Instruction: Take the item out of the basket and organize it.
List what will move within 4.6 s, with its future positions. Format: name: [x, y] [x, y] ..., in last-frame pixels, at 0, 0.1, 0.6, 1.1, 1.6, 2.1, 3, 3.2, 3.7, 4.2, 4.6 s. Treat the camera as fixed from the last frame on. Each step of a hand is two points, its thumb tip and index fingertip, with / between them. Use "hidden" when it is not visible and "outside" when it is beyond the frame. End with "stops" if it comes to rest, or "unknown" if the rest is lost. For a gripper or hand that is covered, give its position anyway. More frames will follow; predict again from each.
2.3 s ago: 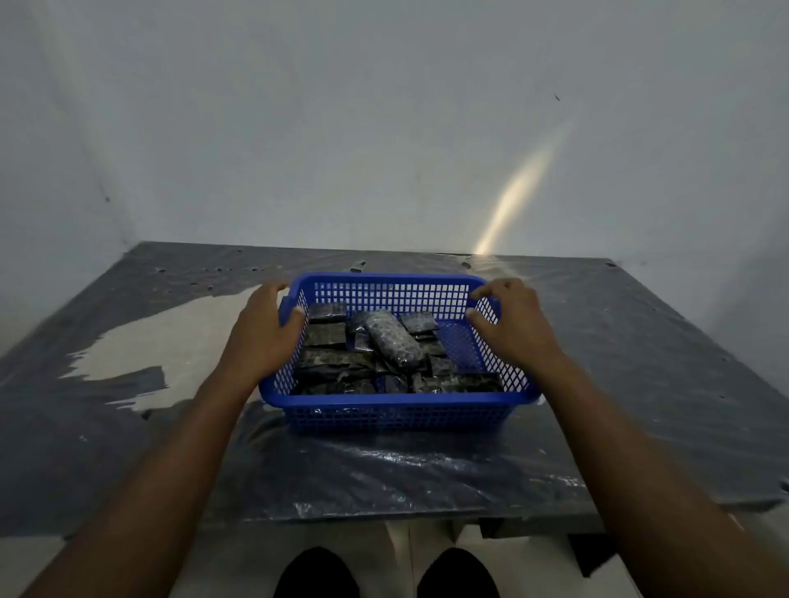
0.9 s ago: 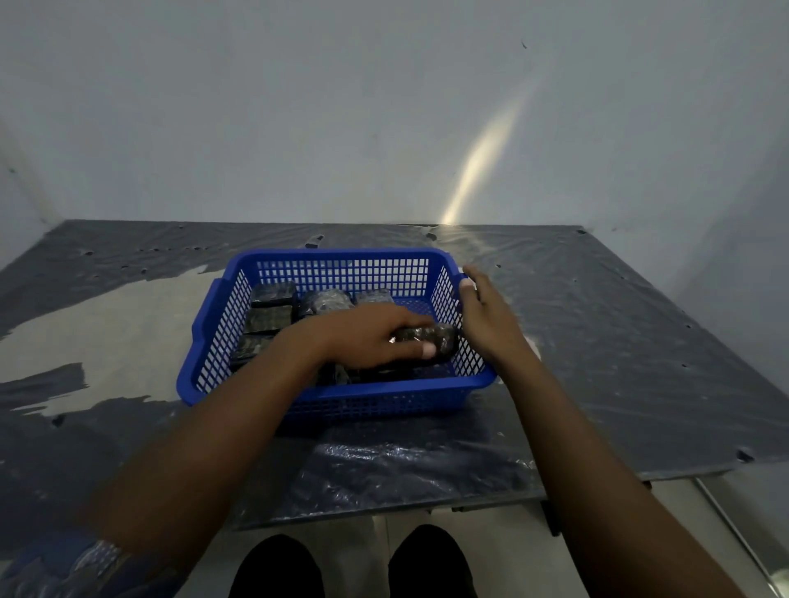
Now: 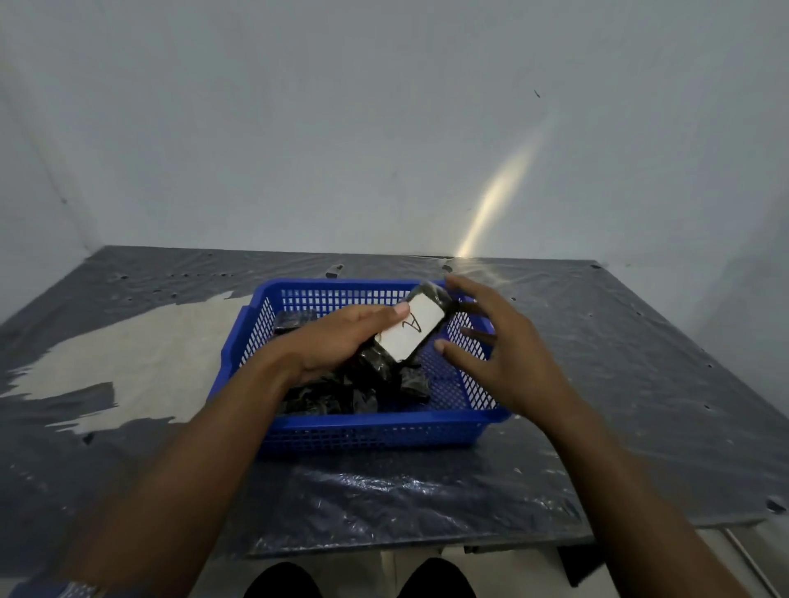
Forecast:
long black packet labeled A: [404, 330] [410, 326] [407, 326] [430, 395] [423, 398] [433, 403] stops
small white-faced packet labeled A: hidden hidden hidden hidden hidden [409, 384] [411, 333] [419, 340] [405, 345] [424, 371] [413, 380]
left hand: [408, 307]/[418, 330] [410, 305]/[416, 314] [405, 324]/[397, 319] [384, 395]/[367, 422] [381, 394]/[366, 420] [383, 395]/[368, 422] [397, 323]/[396, 322] [398, 330]/[398, 335] [396, 332]/[395, 342] [366, 410]/[349, 425] [364, 410]/[347, 422]
right hand: [439, 346]/[446, 283] [424, 347]/[449, 289] [420, 354]/[426, 274] [462, 401]/[415, 381] [419, 401]/[412, 387] [391, 381]/[430, 370] [431, 313]/[427, 314] [431, 326]/[429, 323] [403, 372]/[400, 317] [425, 385]/[419, 365] [411, 384]/[408, 371]

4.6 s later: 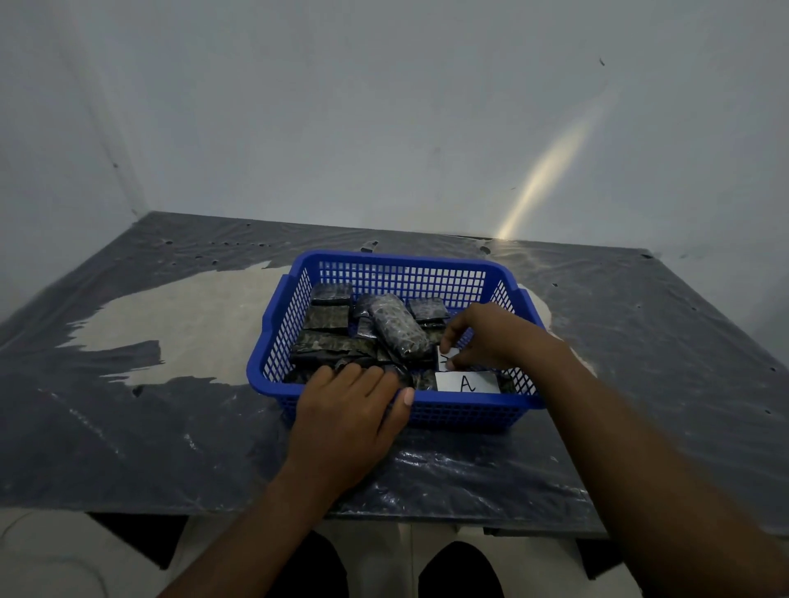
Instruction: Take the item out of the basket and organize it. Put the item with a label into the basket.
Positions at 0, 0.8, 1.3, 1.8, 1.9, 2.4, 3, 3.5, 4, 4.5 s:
gray plastic-wrapped roll labeled A: [398, 327] [390, 321] [435, 307] [438, 304] [439, 307] [568, 333] [590, 369] [628, 359] stops
small gray packet labeled A: [428, 309] [428, 309] [428, 309] [428, 309] [428, 309] [428, 309] [428, 309] [439, 304] [440, 278] [493, 303]
left hand: [402, 384]/[383, 395] [403, 384]/[383, 398] [417, 380]/[404, 368] [428, 301]/[423, 290] [430, 300]/[432, 292] [535, 350]/[504, 321] [536, 399]/[504, 400] [453, 310]/[446, 288] [428, 270]/[430, 271] [484, 279]/[490, 279]
right hand: [446, 363]/[443, 350] [381, 354]/[407, 321] [470, 292]/[451, 313] [452, 334]/[431, 328] [464, 338]/[464, 315] [537, 361]/[531, 295] [580, 382]/[574, 342] [517, 307]/[512, 282] [518, 321]/[513, 286] [494, 326]/[500, 263]

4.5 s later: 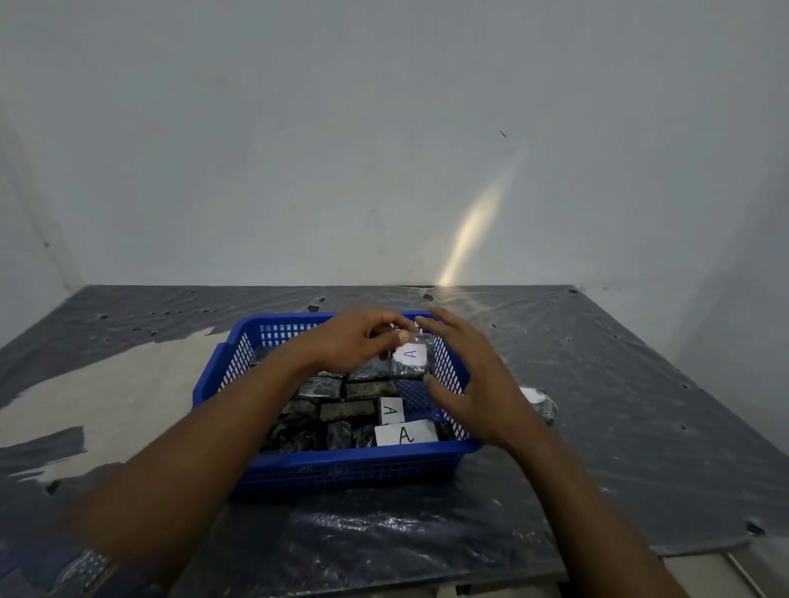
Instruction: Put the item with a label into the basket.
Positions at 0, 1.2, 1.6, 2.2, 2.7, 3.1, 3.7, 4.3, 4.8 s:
small gray packet labeled A: [411, 358] [493, 367] stops
small olive packet labeled A: [370, 390] [370, 390] [370, 390] [372, 389] [376, 376] [365, 360] [376, 380] [371, 389] [371, 389]
left hand: [409, 333]/[417, 331] [484, 427]/[461, 447] [484, 427]/[458, 445] [368, 381]/[374, 373] [376, 381]/[374, 374] [362, 340]/[369, 372] [355, 427]/[338, 452] [348, 425]/[334, 451] [348, 426]/[336, 450]
right hand: [423, 377]/[420, 317] [485, 378]/[491, 349] [477, 340]/[474, 323] [445, 359]/[439, 329] [434, 358]/[439, 328] [385, 377]/[377, 337] [390, 380]/[383, 365] [384, 367]/[379, 363] [379, 370]/[364, 353]

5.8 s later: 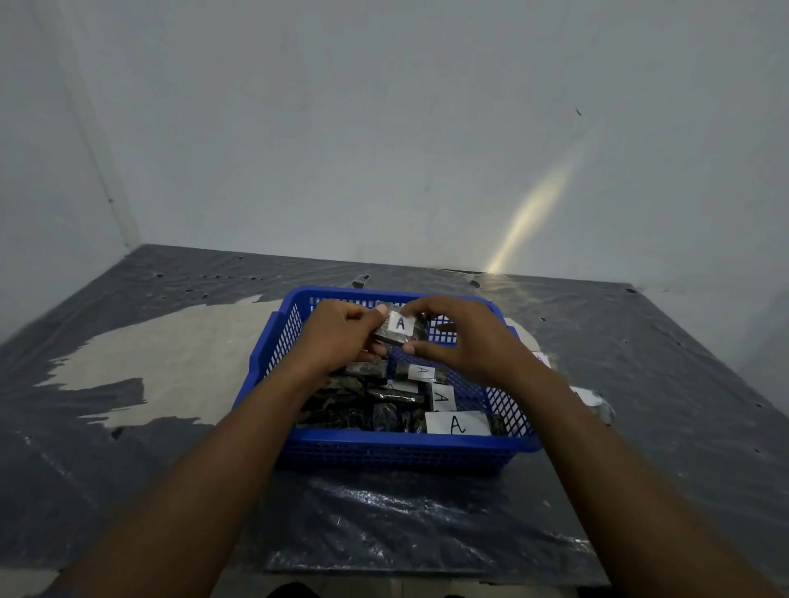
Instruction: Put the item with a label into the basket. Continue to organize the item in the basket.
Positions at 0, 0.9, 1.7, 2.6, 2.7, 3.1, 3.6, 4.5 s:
small gray packet labeled A: [399, 327] [413, 349] [399, 351] stops
flat olive packet labeled A: [396, 395] [396, 395] [387, 392] [380, 354] [380, 358] [394, 388] [388, 391] [394, 395]
thin dark packet labeled A: [385, 417] [385, 417] [385, 417] [385, 417] [385, 417] [385, 417] [385, 417] [388, 375]
left hand: [386, 304]/[389, 323] [286, 323]/[272, 304] [287, 322]/[271, 308] [373, 335]/[372, 348] [375, 338]/[374, 350] [283, 332]/[276, 319] [279, 330]/[276, 322] [355, 342]/[363, 345]
right hand: [407, 348]/[403, 311] [421, 360]/[418, 336] [399, 397]/[400, 386] [394, 366]/[390, 342] [395, 371]/[389, 348] [410, 391]/[404, 375] [392, 392]/[391, 375] [413, 363]/[400, 361]

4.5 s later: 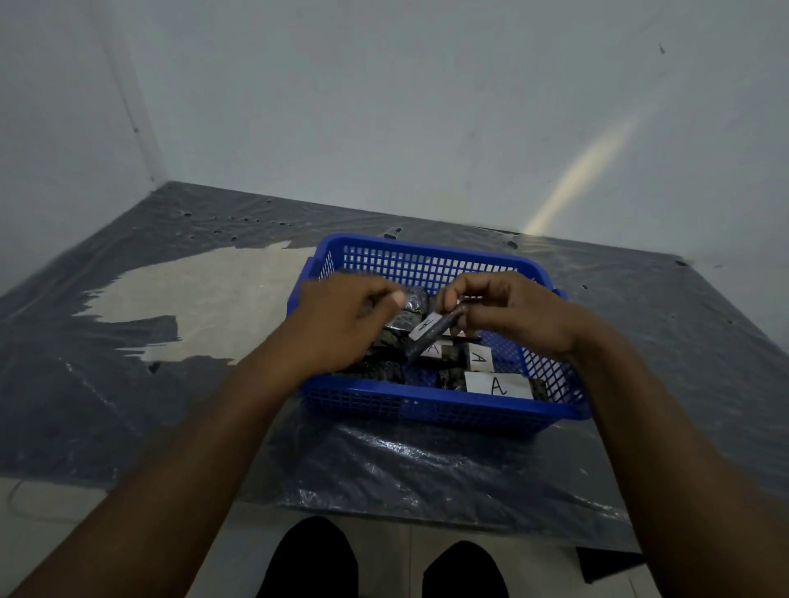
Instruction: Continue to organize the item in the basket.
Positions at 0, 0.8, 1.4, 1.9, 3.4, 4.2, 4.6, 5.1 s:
thin dark packet labeled A: [433, 330] [424, 301] [425, 351] [419, 371] hidden [421, 381] stops
large black packet labeled A: [374, 371] [374, 371] [374, 371] [374, 371] [364, 369] [381, 338] [372, 330] [354, 362]
left hand: [402, 292]/[407, 297] [404, 278]/[400, 272] [346, 280]/[336, 249] [313, 300]/[310, 262] [308, 299]/[306, 258] [377, 307]/[373, 318] [369, 290]/[360, 315] [360, 306]/[355, 329]
right hand: [459, 320]/[447, 317] [446, 322]/[447, 319] [433, 326]/[431, 317] [422, 356]/[419, 351] [395, 381]/[372, 350] [421, 297]/[408, 332] [380, 350]/[371, 298] [370, 374]/[363, 358]

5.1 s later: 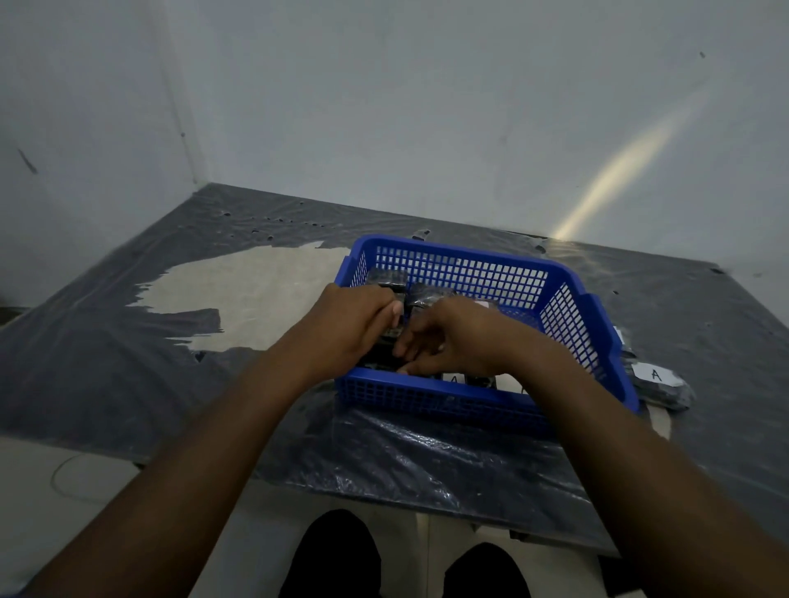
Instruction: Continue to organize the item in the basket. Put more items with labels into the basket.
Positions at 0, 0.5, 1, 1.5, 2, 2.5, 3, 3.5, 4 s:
large black packet labeled A: [390, 356] [395, 365] [402, 318] [394, 355] [393, 365] stops
long dark camouflage packet labeled A: [386, 332] [386, 332] [386, 332] [386, 332] [386, 332] [400, 341] [402, 340] [406, 311] [413, 308]
left hand: [397, 303]/[391, 325] [373, 268]/[384, 285] [381, 274]/[375, 316] [350, 271]/[360, 248] [345, 295]/[354, 255] [391, 345]/[405, 330] [376, 346]/[404, 329] [385, 318]/[419, 298] [403, 260]/[415, 289]
right hand: [404, 369]/[398, 353] [409, 333]/[402, 352] [409, 339]/[403, 295] [402, 368]/[386, 342] [404, 374]/[381, 356] [445, 372]/[458, 394] [448, 369]/[455, 389] [446, 369]/[461, 395] [447, 347]/[464, 322]

